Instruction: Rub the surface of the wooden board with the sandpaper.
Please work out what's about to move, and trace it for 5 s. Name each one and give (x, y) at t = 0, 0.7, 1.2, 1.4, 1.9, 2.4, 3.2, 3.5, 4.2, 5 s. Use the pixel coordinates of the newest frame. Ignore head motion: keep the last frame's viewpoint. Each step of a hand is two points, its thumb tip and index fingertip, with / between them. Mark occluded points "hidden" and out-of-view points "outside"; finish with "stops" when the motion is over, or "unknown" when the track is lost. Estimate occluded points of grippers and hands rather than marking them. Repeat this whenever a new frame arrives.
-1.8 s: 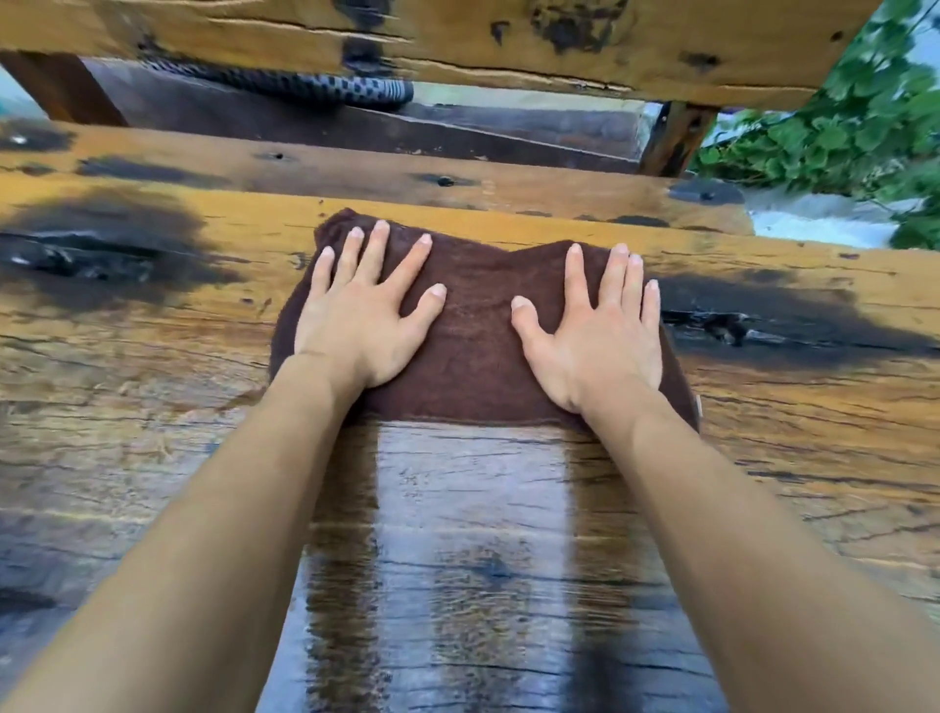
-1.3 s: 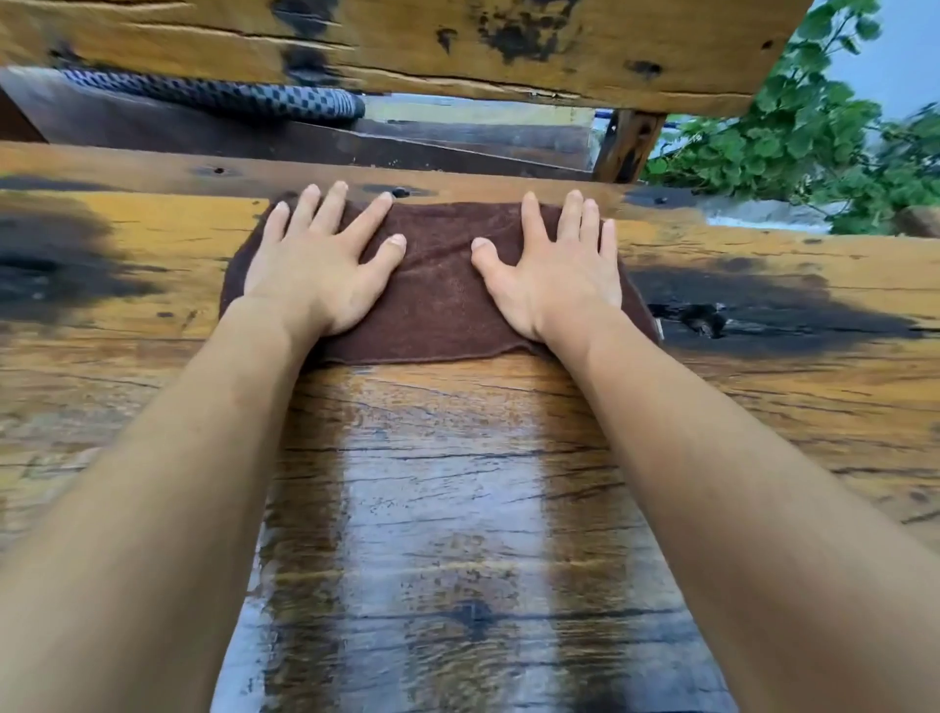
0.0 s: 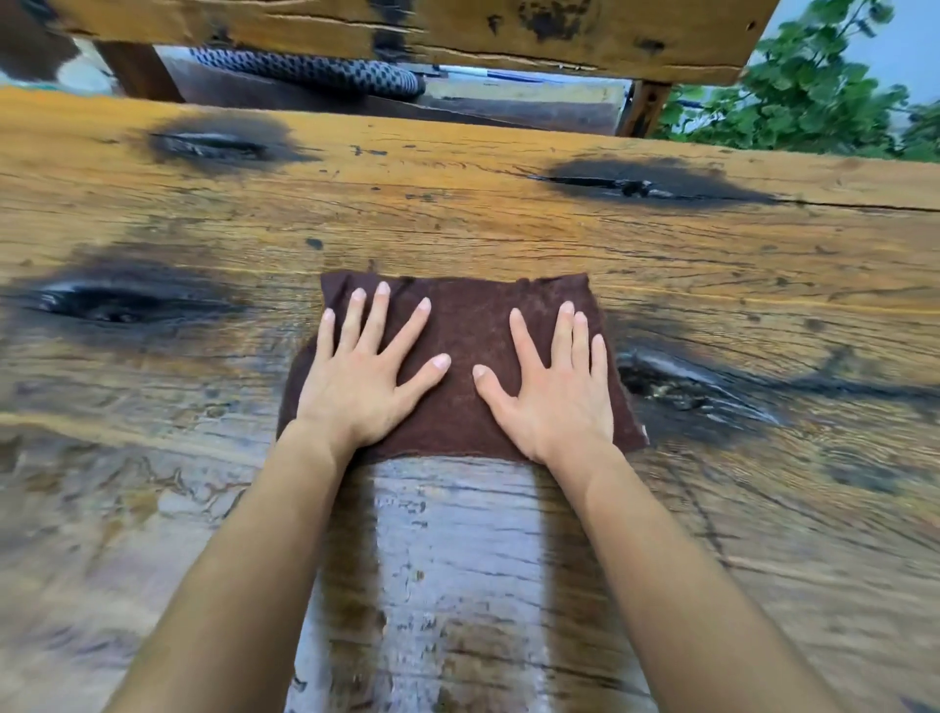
dark brown cloth: (460, 368) (458, 696) outside outside outside (405, 515) (417, 241) (427, 191) (429, 162) (393, 223)
left hand: (440, 362)/(423, 301) (424, 690)/(401, 569) outside outside outside/(358, 643) (352, 477)/(341, 411) (387, 216)/(383, 181) (399, 166)/(395, 140) (400, 140)/(397, 115) (361, 210)/(359, 178)
right hand: (481, 367)/(518, 309) (496, 698)/(541, 576) outside/(558, 711) outside outside/(533, 658) (435, 517)/(486, 440) (435, 224)/(474, 191) (439, 172)/(477, 147) (442, 144)/(479, 122) (410, 215)/(449, 186)

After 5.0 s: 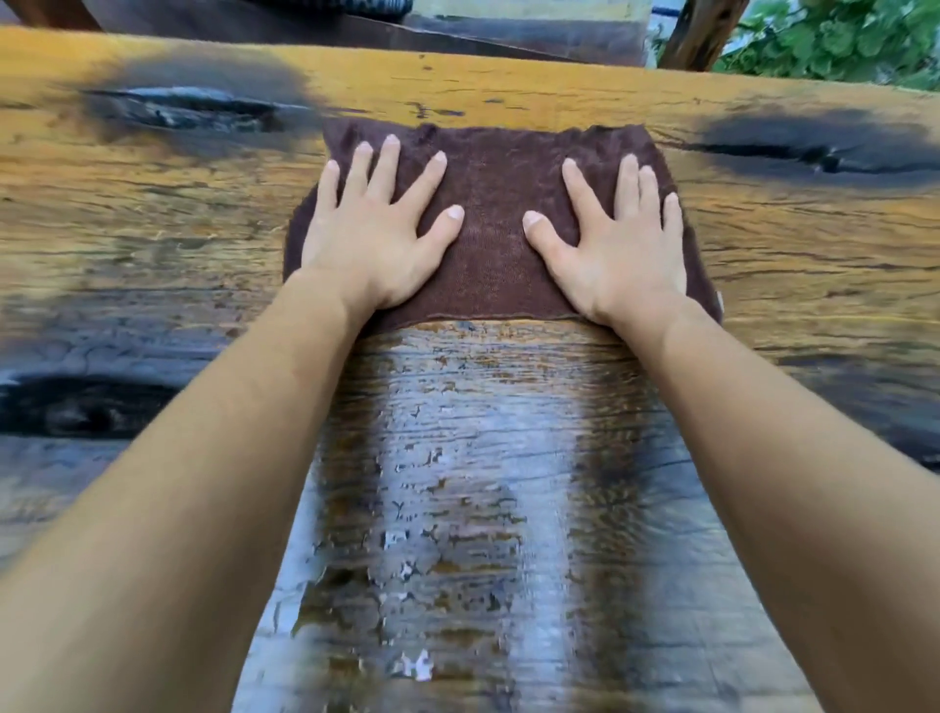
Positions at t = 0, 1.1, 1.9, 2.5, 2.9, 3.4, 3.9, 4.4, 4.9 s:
dark brown cloth: (495, 225) outside outside outside (409, 487) (423, 203) (432, 137) (427, 133) (407, 245)
left hand: (454, 210)/(436, 156) outside/(357, 686) outside outside (356, 423)/(340, 336) (383, 157)/(365, 104) (395, 86)/(381, 46) (388, 116)/(370, 69) (360, 229)/(347, 168)
right hand: (532, 217)/(572, 165) outside/(583, 703) outside outside (454, 477)/(522, 395) (449, 179)/(502, 131) (450, 100)/(498, 66) (451, 122)/(498, 83) (430, 240)/(486, 186)

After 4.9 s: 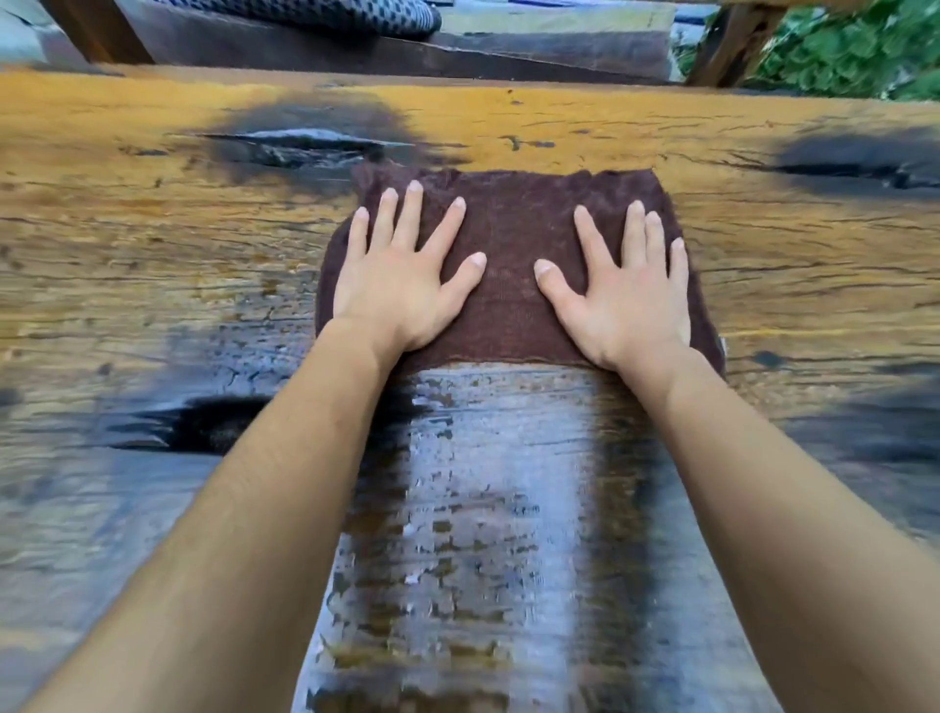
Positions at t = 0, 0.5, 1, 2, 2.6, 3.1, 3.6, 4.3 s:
dark brown cloth: (514, 269) (469, 498) outside outside outside (283, 487) (305, 272) (330, 163)
left hand: (476, 256)/(457, 199) (418, 495)/(402, 398) outside/(304, 697) outside outside/(144, 665) (199, 445)/(179, 370) (234, 220)/(220, 174) (267, 111)/(252, 73)
right hand: (543, 265)/(585, 212) (509, 497)/(560, 404) outside/(515, 691) outside outside/(448, 613) (356, 437)/(434, 374) (357, 229)/(422, 188) (372, 114)/(422, 86)

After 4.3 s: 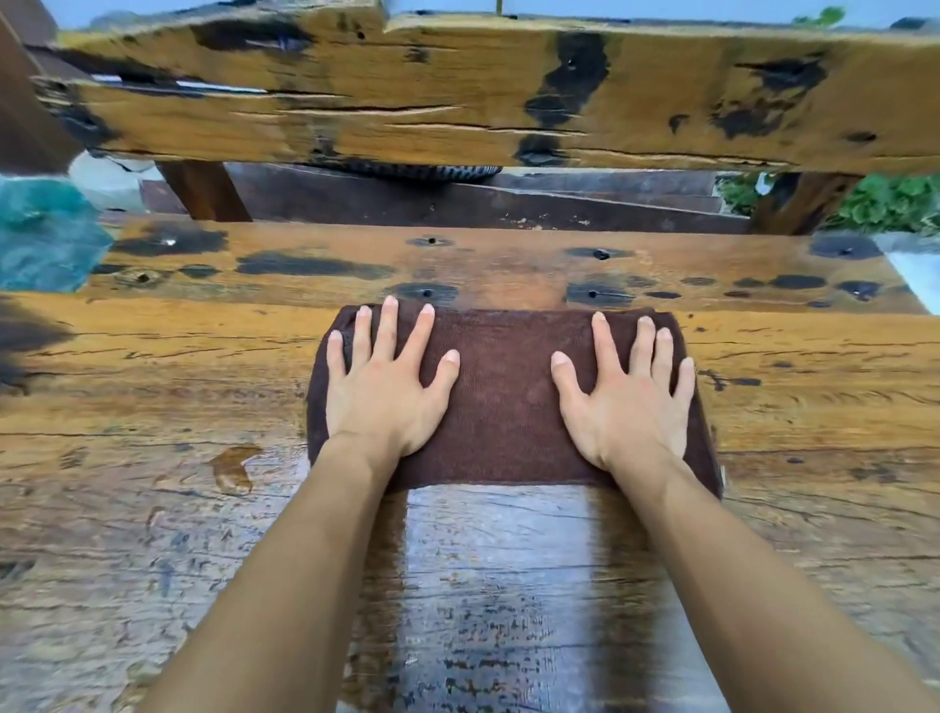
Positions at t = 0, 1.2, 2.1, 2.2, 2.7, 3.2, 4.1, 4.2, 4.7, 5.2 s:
dark brown cloth: (508, 397) (502, 620) outside outside hidden hidden outside outside (280, 570) (317, 389)
left hand: (450, 352)/(426, 305) (430, 601)/(409, 505) outside outside unknown
right hand: (563, 355)/(602, 315) (576, 588)/(609, 504) outside outside unknown

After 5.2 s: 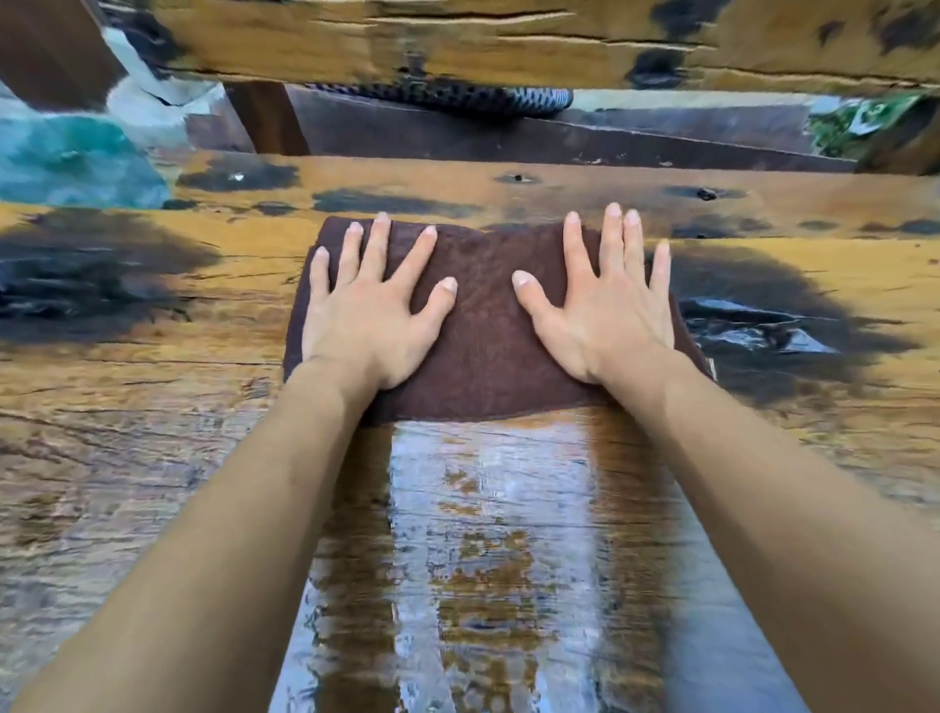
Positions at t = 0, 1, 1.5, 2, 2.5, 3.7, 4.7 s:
dark brown cloth: (486, 323) (481, 404) outside outside outside outside (371, 446)
left hand: (446, 282)/(426, 228) (424, 391)/(406, 320) outside/(353, 598) outside outside outside (309, 405)/(292, 333)
right hand: (522, 273)/(576, 215) (524, 413)/(547, 334) outside/(555, 605) outside outside outside (415, 416)/(475, 344)

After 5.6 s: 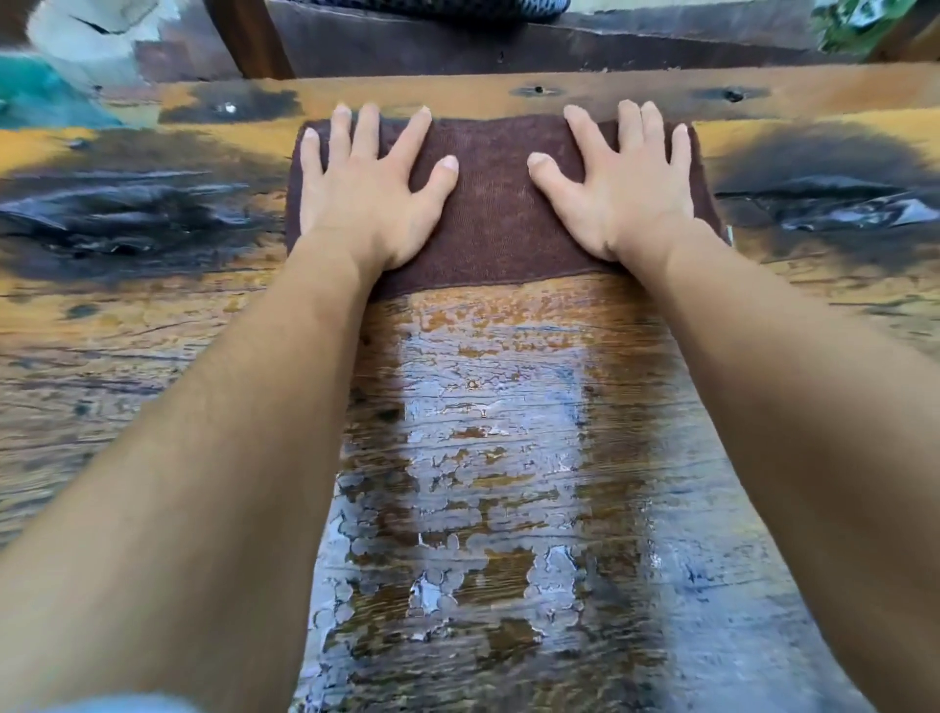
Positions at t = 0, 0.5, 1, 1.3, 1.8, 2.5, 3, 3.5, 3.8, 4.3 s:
dark brown cloth: (496, 203) (497, 228) (487, 399) (466, 671) outside outside outside outside (242, 496) (275, 283)
left hand: (445, 162)/(419, 113) (442, 216)/(416, 156) (426, 403)/(399, 320) (388, 680)/(360, 549) outside outside outside outside/(104, 638) (162, 433)/(128, 352) (206, 210)/(171, 143)
right hand: (540, 157)/(577, 113) (540, 222)/(582, 158) (524, 409)/(577, 314) outside/(576, 548) outside outside outside outside/(379, 599) (270, 467)/(354, 361) (287, 240)/(359, 168)

